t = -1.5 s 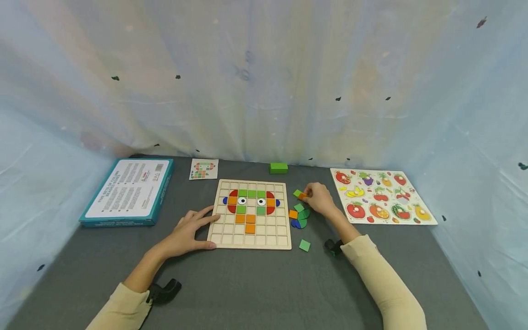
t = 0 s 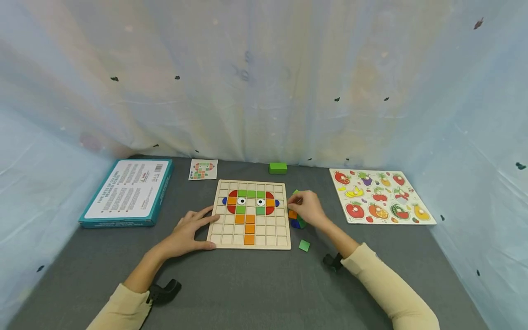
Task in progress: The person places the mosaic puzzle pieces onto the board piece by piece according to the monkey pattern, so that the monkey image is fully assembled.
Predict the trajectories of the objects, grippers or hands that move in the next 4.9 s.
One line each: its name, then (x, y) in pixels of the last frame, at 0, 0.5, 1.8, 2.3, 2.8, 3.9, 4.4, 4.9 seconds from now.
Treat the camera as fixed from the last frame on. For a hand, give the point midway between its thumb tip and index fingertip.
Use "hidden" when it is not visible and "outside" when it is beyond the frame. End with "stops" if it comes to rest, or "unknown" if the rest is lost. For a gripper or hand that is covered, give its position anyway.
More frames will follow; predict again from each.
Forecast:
mint green square tile: (299, 208) (298, 207) (239, 229) stops
mint green square tile: (304, 246) (304, 246) hidden (304, 247) (239, 238) stops
lime green square tile: (296, 192) (296, 192) (296, 192) (296, 192) (296, 192) (296, 192) (285, 191) (228, 227)
right hand: (284, 208) (296, 209) (251, 224) (298, 248) (236, 237) (271, 209) (278, 193) (224, 226)

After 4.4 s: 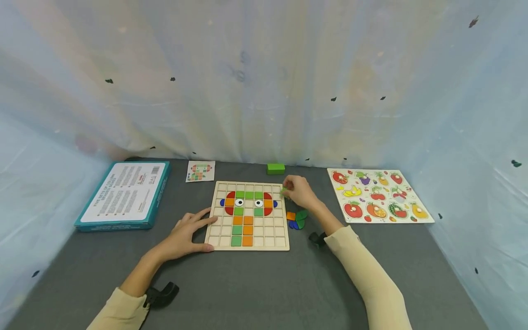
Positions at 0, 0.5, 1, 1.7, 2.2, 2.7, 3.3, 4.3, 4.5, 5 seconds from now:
lime green square tile: (283, 192) (226, 229) stops
green quarter-circle tile: (303, 214) (303, 214) (303, 214) (305, 215) (264, 227) (259, 229) stops
right hand: (276, 193) (222, 227) (229, 226) (301, 215) (261, 223) (255, 228) (256, 243) (297, 223) (295, 220) (299, 223)

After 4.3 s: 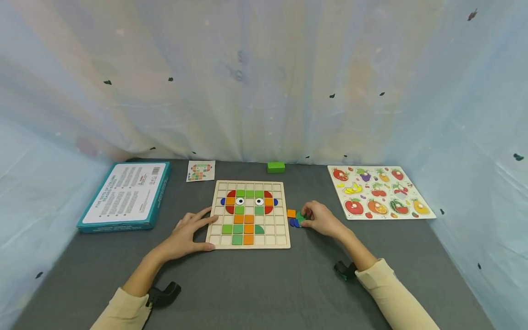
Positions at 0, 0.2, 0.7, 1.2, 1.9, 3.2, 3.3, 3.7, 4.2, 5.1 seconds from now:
green quarter-circle tile: (300, 217) (300, 215) (303, 220) (255, 213) (228, 219) stops
right hand: (298, 220) (296, 217) (300, 221) (253, 211) (225, 219) (224, 233) (224, 234) (221, 229) (230, 229) (291, 227)

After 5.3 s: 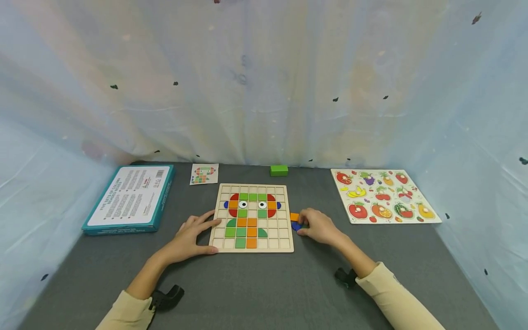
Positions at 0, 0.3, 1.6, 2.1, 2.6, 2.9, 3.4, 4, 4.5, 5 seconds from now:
orange square tile: (295, 216) (294, 216) (230, 244) stops
right hand: (295, 229) (290, 217) (225, 246) (235, 256) (279, 234) (243, 260) (229, 260) (228, 262) (294, 226) (289, 229)

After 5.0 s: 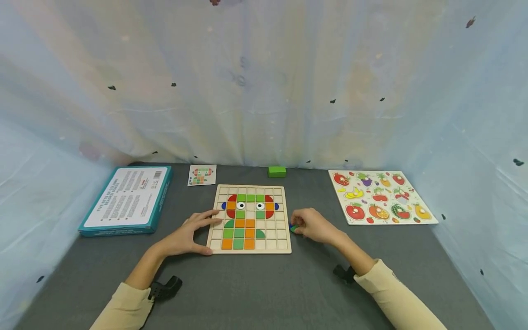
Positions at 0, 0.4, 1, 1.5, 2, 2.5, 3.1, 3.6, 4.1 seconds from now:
green quarter-circle tile: (294, 228) (231, 234) (216, 242) stops
blue semicircle tile: (296, 228) (296, 228) (296, 228) (296, 228) (295, 225) (274, 210) (219, 224) (220, 229) hidden
right hand: (287, 230) (228, 235) (210, 243) (238, 236) (291, 229) (268, 214) (214, 230) (214, 235) (216, 245)

